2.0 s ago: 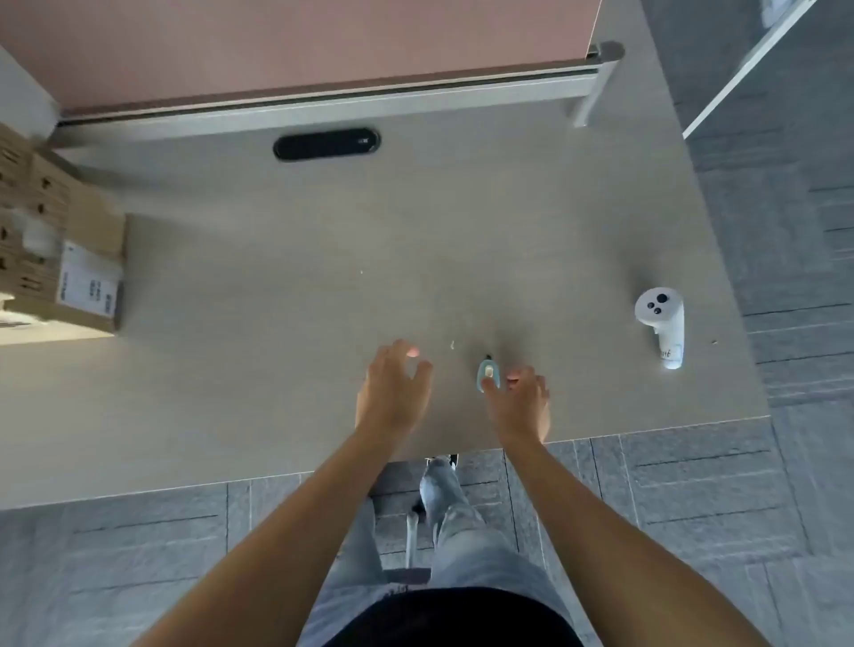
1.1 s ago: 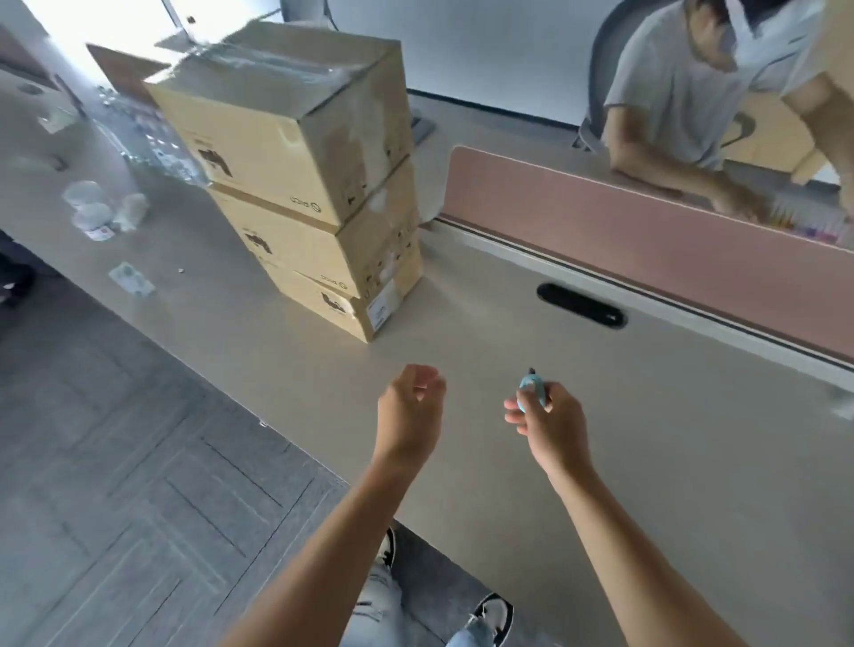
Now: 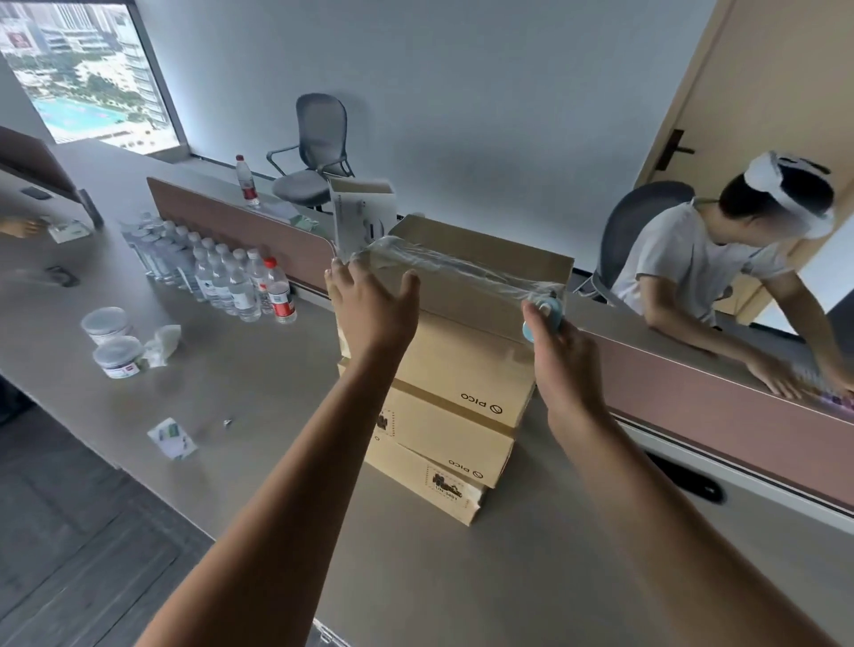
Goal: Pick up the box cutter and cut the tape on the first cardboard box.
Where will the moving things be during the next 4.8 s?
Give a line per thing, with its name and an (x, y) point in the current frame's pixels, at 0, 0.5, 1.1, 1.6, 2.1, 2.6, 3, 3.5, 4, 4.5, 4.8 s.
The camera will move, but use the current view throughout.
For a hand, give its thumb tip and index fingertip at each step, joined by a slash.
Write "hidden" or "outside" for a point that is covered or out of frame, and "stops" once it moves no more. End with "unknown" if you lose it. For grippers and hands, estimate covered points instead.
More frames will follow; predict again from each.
light blue box cutter: (544, 315) (545, 313) (554, 315) (800, 423) outside outside outside (602, 573) (601, 574) (595, 575) (591, 574)
taped cardboard box: (456, 317) (450, 314) (455, 315) (612, 365) (692, 537) (641, 628) (641, 620) (648, 630) (655, 633) stops
left hand: (409, 272)/(355, 257) (399, 276)/(340, 274) (399, 282)/(358, 285) (569, 329)/(517, 322) (670, 529)/(623, 524) outside/(547, 625) (588, 646)/(543, 595) (577, 614)/(546, 578) (571, 609)/(554, 577) stops
right hand: (534, 303)/(525, 323) (532, 303)/(534, 318) (537, 303)/(530, 322) (770, 404)/(749, 406) outside outside outside/(672, 628) (600, 579)/(598, 568) (594, 576)/(595, 572) (587, 577)/(591, 573) (584, 576)/(588, 572)

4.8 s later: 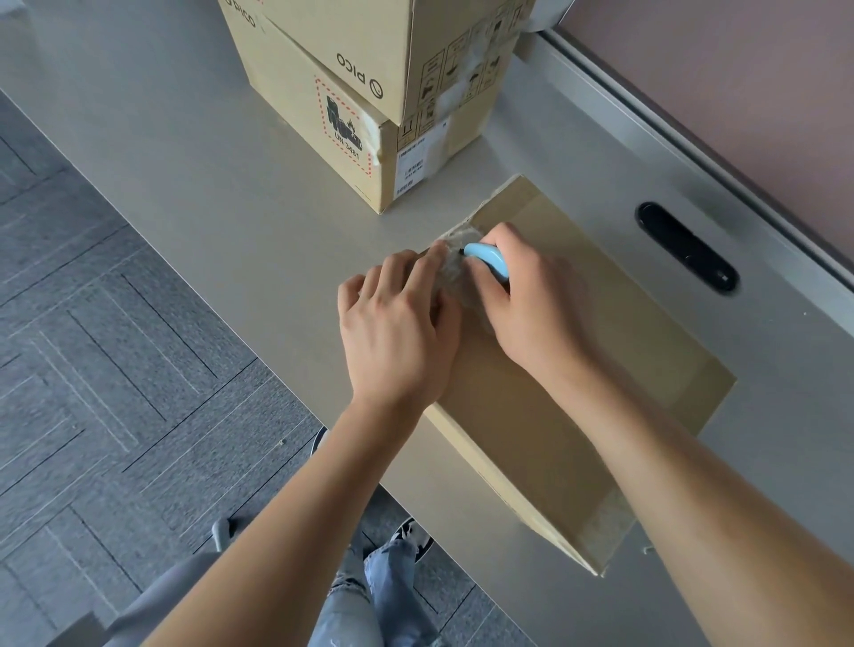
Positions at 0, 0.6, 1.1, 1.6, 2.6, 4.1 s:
light blue box cutter: (488, 259) (493, 272) (495, 278) (497, 284) (510, 302) (560, 355)
left hand: (434, 290)/(434, 251) (434, 292)/(434, 251) (437, 292)/(433, 254) (439, 292)/(433, 253) (434, 294)/(434, 255) (480, 336)/(478, 307)
right hand: (475, 255)/(486, 258) (480, 269)/(499, 271) (479, 276)/(504, 280) (482, 282)/(507, 282) (505, 308)/(522, 296) (557, 362)/(574, 355)

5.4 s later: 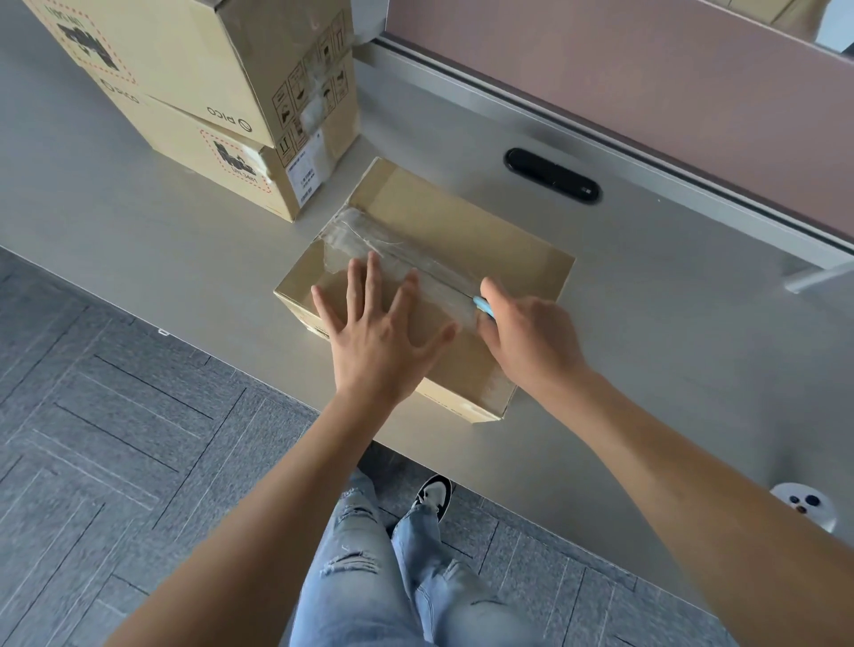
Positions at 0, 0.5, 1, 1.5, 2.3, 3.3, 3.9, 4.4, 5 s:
light blue box cutter: (483, 307) (497, 314) (513, 323) (542, 335) (545, 347) (552, 358) (603, 308) (578, 294) (581, 283)
left hand: (452, 321)/(412, 273) (451, 332)/(445, 298) (450, 335)/(458, 307) (490, 346)/(461, 311) (524, 345)/(522, 292) (522, 345)/(520, 299) (521, 339)/(520, 295) stops
right hand: (490, 313)/(498, 307) (506, 324)/(514, 316) (521, 330)/(531, 325) (548, 344)/(558, 339) (544, 358)/(549, 356) (545, 365)/(555, 369) (601, 300)/(593, 306) (578, 286)/(565, 292) (579, 277)/(569, 285)

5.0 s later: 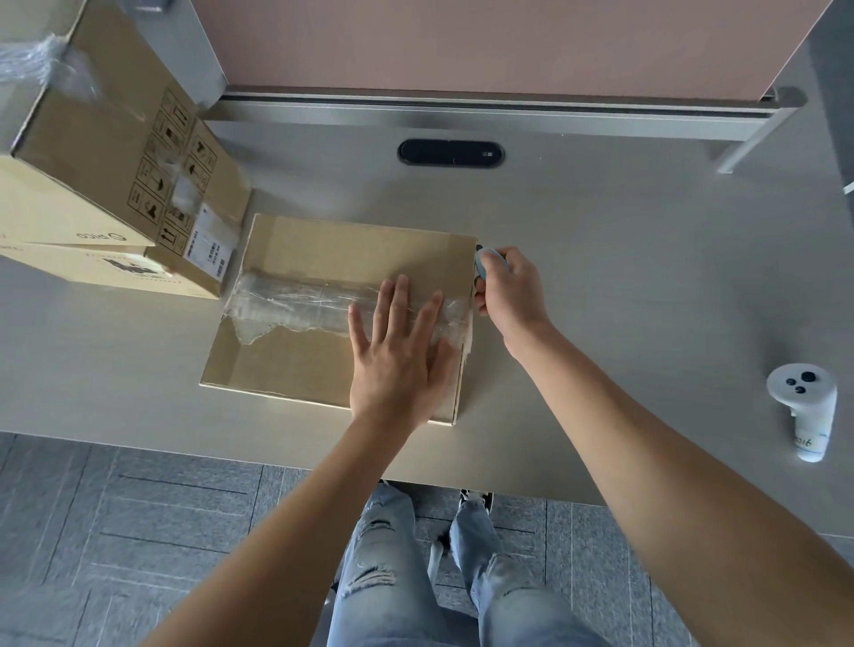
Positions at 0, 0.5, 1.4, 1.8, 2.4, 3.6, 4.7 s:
light blue box cutter: (488, 260) (479, 307) (496, 288) (496, 314) (449, 258) (476, 319) (490, 296)
taped cardboard box: (344, 315) (345, 315) (354, 298) (355, 301) (354, 310) (378, 313) (349, 336)
left hand: (441, 340)/(431, 295) (437, 335)/(431, 292) (437, 310)/(433, 283) (443, 319)/(434, 286) (390, 363)/(345, 353) (311, 270)/(301, 298) (424, 384)/(379, 324)
right hand: (485, 255)/(478, 266) (487, 291)/(491, 319) (484, 274)/(492, 290) (486, 297)/(492, 318) (445, 265)/(453, 259) (466, 322)/(482, 339) (484, 296)/(496, 309)

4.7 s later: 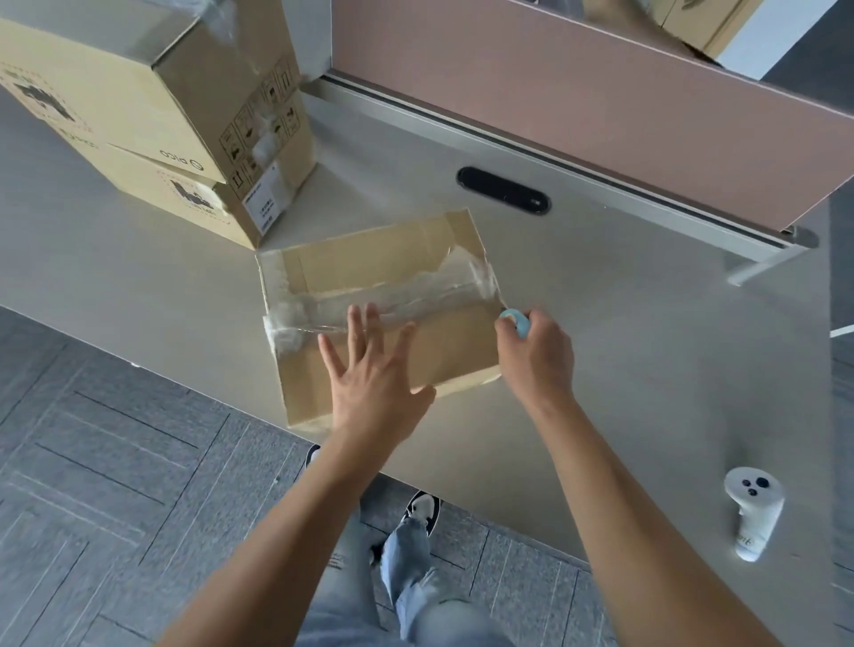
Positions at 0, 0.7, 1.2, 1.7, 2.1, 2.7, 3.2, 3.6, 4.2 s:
light blue box cutter: (515, 321) (448, 353) (435, 351) (441, 355) (455, 363) (463, 368) (459, 368) (474, 407) (490, 309)
taped cardboard box: (380, 317) (330, 330) (328, 334) (329, 332) (329, 332) (333, 331) (336, 331) stops
left hand: (434, 381)/(410, 316) (398, 365)/(358, 341) (395, 367)/(357, 346) (395, 367)/(382, 332) (393, 366)/(384, 335) (402, 371)/(423, 337) (405, 373)/(423, 340) (402, 376)/(424, 339) (411, 367)/(411, 329)
right hand: (510, 320)/(516, 334) (440, 354)/(446, 350) (436, 355)/(443, 348) (457, 362)/(454, 358) (467, 372)/(471, 364) (468, 377)/(476, 377) (450, 383)/(459, 375) (468, 408)/(473, 416) (488, 303)/(479, 312)

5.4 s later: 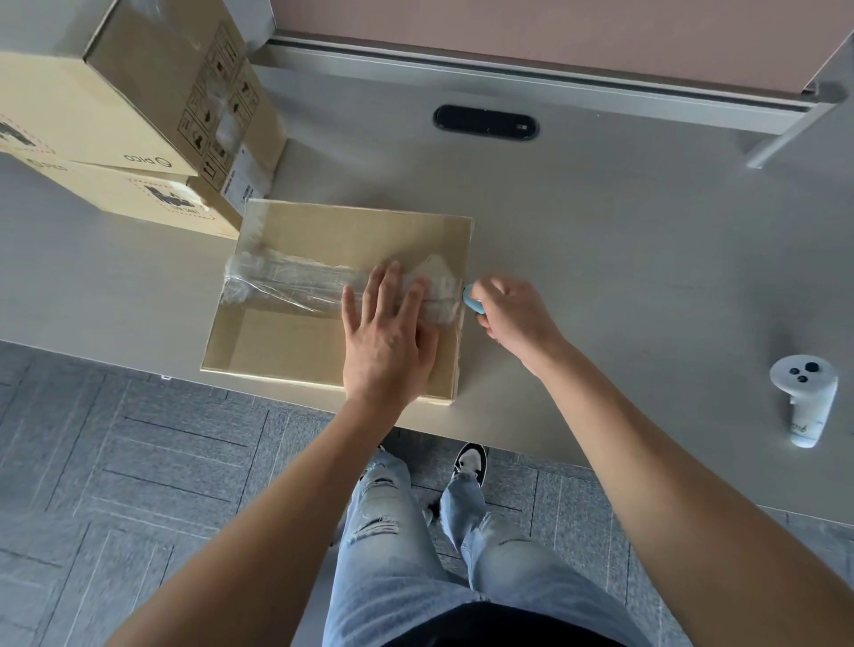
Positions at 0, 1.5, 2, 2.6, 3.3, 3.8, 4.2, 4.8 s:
light blue box cutter: (474, 299) (474, 347) (464, 352) (469, 348) (465, 358) (465, 419) (559, 391) (641, 404)
taped cardboard box: (343, 299) (337, 308) (336, 310) (337, 308) (338, 309) (338, 311) (339, 311) (357, 310)
left hand: (422, 319)/(414, 282) (422, 339)/(417, 297) (424, 339)/(419, 293) (423, 343)/(418, 295) (421, 346)/(417, 294) (420, 344)/(416, 295) (468, 352)/(457, 293) (479, 359)/(455, 293)
right hand: (475, 288)/(480, 311) (466, 340)/(461, 358) (468, 344)/(459, 361) (470, 342)/(467, 358) (473, 351)/(470, 368) (465, 399)/(456, 422) (555, 381)/(553, 389) (635, 405)/(645, 406)

